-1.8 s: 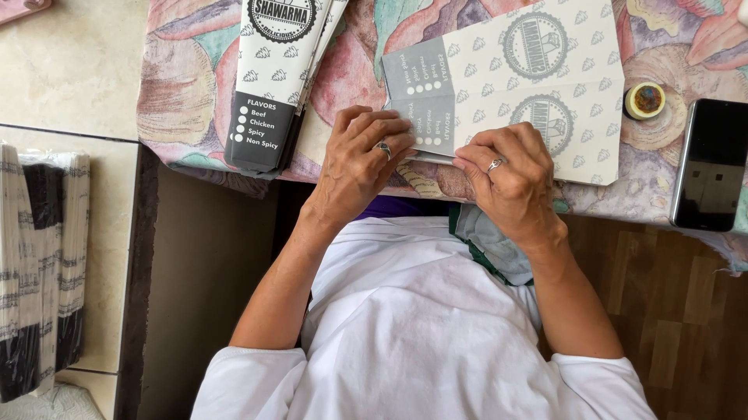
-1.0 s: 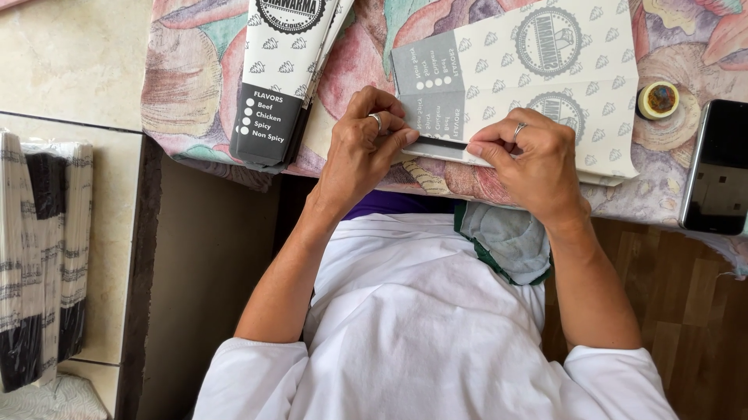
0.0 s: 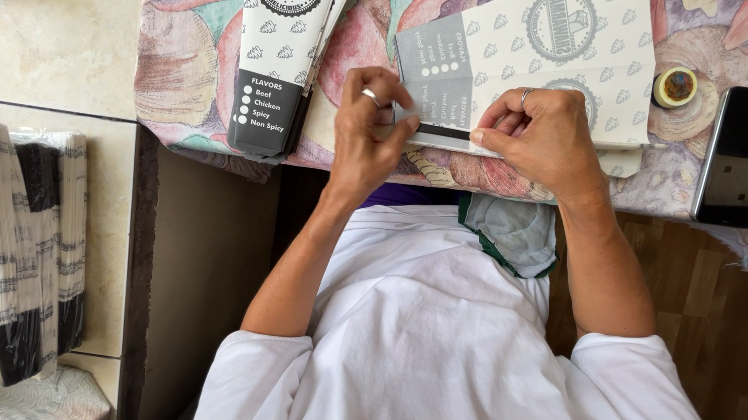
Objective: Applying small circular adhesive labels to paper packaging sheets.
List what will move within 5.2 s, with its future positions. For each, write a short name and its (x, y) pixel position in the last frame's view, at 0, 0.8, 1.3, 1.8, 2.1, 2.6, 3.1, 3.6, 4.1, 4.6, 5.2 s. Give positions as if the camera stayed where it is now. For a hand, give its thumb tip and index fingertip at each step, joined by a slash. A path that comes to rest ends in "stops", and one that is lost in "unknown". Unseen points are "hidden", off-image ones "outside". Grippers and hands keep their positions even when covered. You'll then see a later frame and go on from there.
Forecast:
small round yellow jar: (674, 86) (674, 86) (674, 86) (674, 86) (674, 86) (674, 86) (674, 86) (674, 86) (674, 84) (547, 149) (557, 154)
left hand: (411, 118)/(411, 105) (458, 174)/(480, 136) (469, 203)/(493, 133) (474, 214)/(514, 138) (475, 213)/(516, 136) (460, 207)/(539, 143) (454, 156)/(538, 138) (438, 153)/(536, 138) (447, 160)/(536, 137) (447, 162)/(532, 137) (455, 163)/(531, 137)
right hand: (478, 133)/(482, 132) (505, 138)/(519, 132) (508, 140)/(539, 142) (538, 143)/(559, 135) (540, 143)/(561, 141) (576, 149)/(590, 139) (588, 150)/(612, 151) (615, 150)/(635, 140) (654, 96)/(671, 87) (543, 160)/(556, 134) (549, 166)/(562, 143)

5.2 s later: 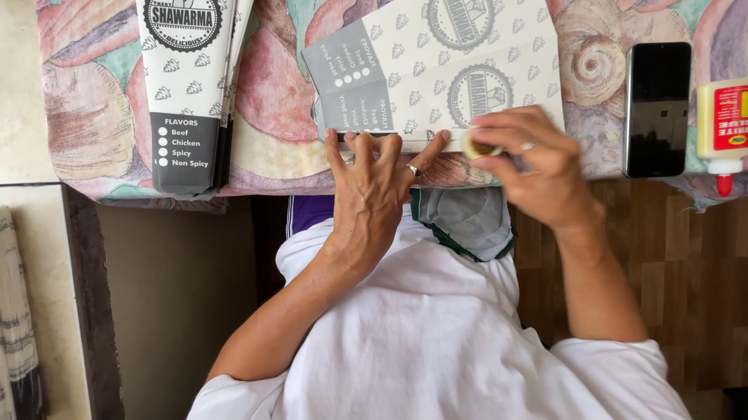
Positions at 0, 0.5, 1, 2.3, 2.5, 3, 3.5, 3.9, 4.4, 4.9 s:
unfolded printed shawarma wrapper sheet: (442, 68) (438, 68) (437, 66) (439, 76) (437, 76) (433, 76) (435, 77) (433, 75) (427, 74) (424, 74)
small round yellow jar: (482, 142) (462, 140) (427, 144) (306, 140) (402, 139) (339, 129) (274, 119) stops
left hand: (392, 167)/(450, 132) (381, 160)/(426, 134) (407, 182)/(393, 132) (327, 134)/(317, 121) (410, 143)/(407, 127) (305, 129)/(307, 99) (345, 136)/(326, 165) (354, 137)/(335, 154) (340, 121)/(346, 124) (376, 158)/(376, 161)
right hand: (477, 155)/(481, 132) (454, 152)/(456, 133) (413, 156)/(414, 137) (435, 144)/(436, 140) (438, 144)/(436, 140) (436, 145)/(431, 138) (433, 129)/(436, 136) (424, 140)/(436, 137) (414, 134)/(437, 136) (417, 129)/(441, 143)

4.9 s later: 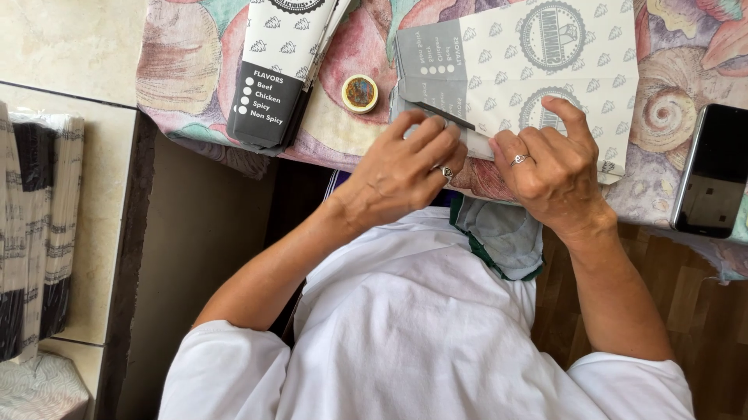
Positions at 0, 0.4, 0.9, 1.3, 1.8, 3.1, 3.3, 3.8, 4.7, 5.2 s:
left hand: (453, 148)/(452, 152) (437, 128)/(440, 127) (423, 126)/(431, 127) (438, 132)/(436, 117) (432, 117)/(431, 113) (435, 167)/(452, 131) (459, 176)/(465, 132) (469, 199)/(489, 140) (460, 205)/(504, 141) (456, 192)/(509, 143)
right hand: (495, 131)/(512, 149) (498, 126)/(511, 146) (472, 149)/(496, 139) (489, 131)/(498, 141) (483, 126)/(503, 138) (495, 125)/(510, 137) (512, 137)/(529, 145) (536, 146)/(551, 150) (563, 152)/(580, 157) (564, 151)/(587, 155)

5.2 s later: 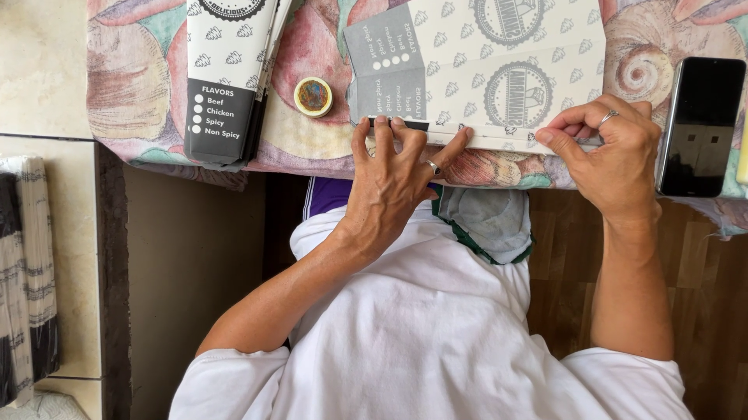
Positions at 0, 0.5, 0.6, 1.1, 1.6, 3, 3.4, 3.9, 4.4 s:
small round yellow jar: (312, 96) (312, 96) (312, 96) (312, 96) (320, 83) (603, 147) (510, 139) (459, 137) (425, 121)
left hand: (430, 184)/(471, 130) (411, 155)/(468, 129) (408, 159)/(467, 129) (413, 158)/(463, 130) (411, 174)/(429, 168) (427, 172)/(467, 128) (422, 179)/(432, 126) (429, 182)/(426, 112) (456, 175)/(441, 123)
right hand: (535, 130)/(558, 132) (584, 129)/(586, 119) (591, 129)/(586, 121) (571, 83)/(559, 80) (323, 97)/(323, 97) (574, 152)/(593, 134) (491, 146)/(497, 124) (442, 157)/(476, 95) (452, 152)/(470, 130)

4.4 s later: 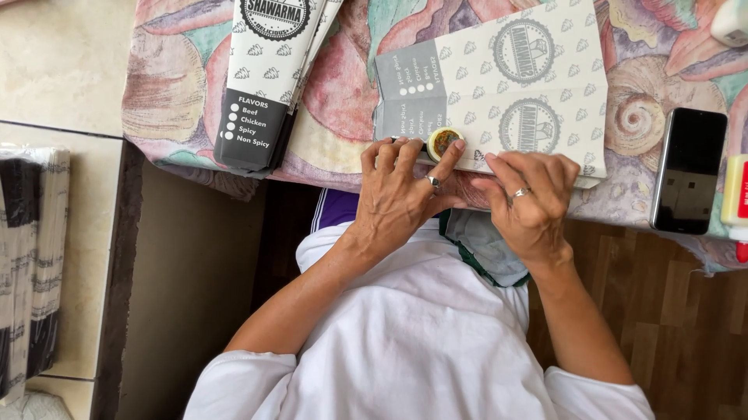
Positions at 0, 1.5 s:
small round yellow jar: (445, 145) (335, 110)
left hand: (470, 197)/(461, 147) (407, 142)/(396, 158)

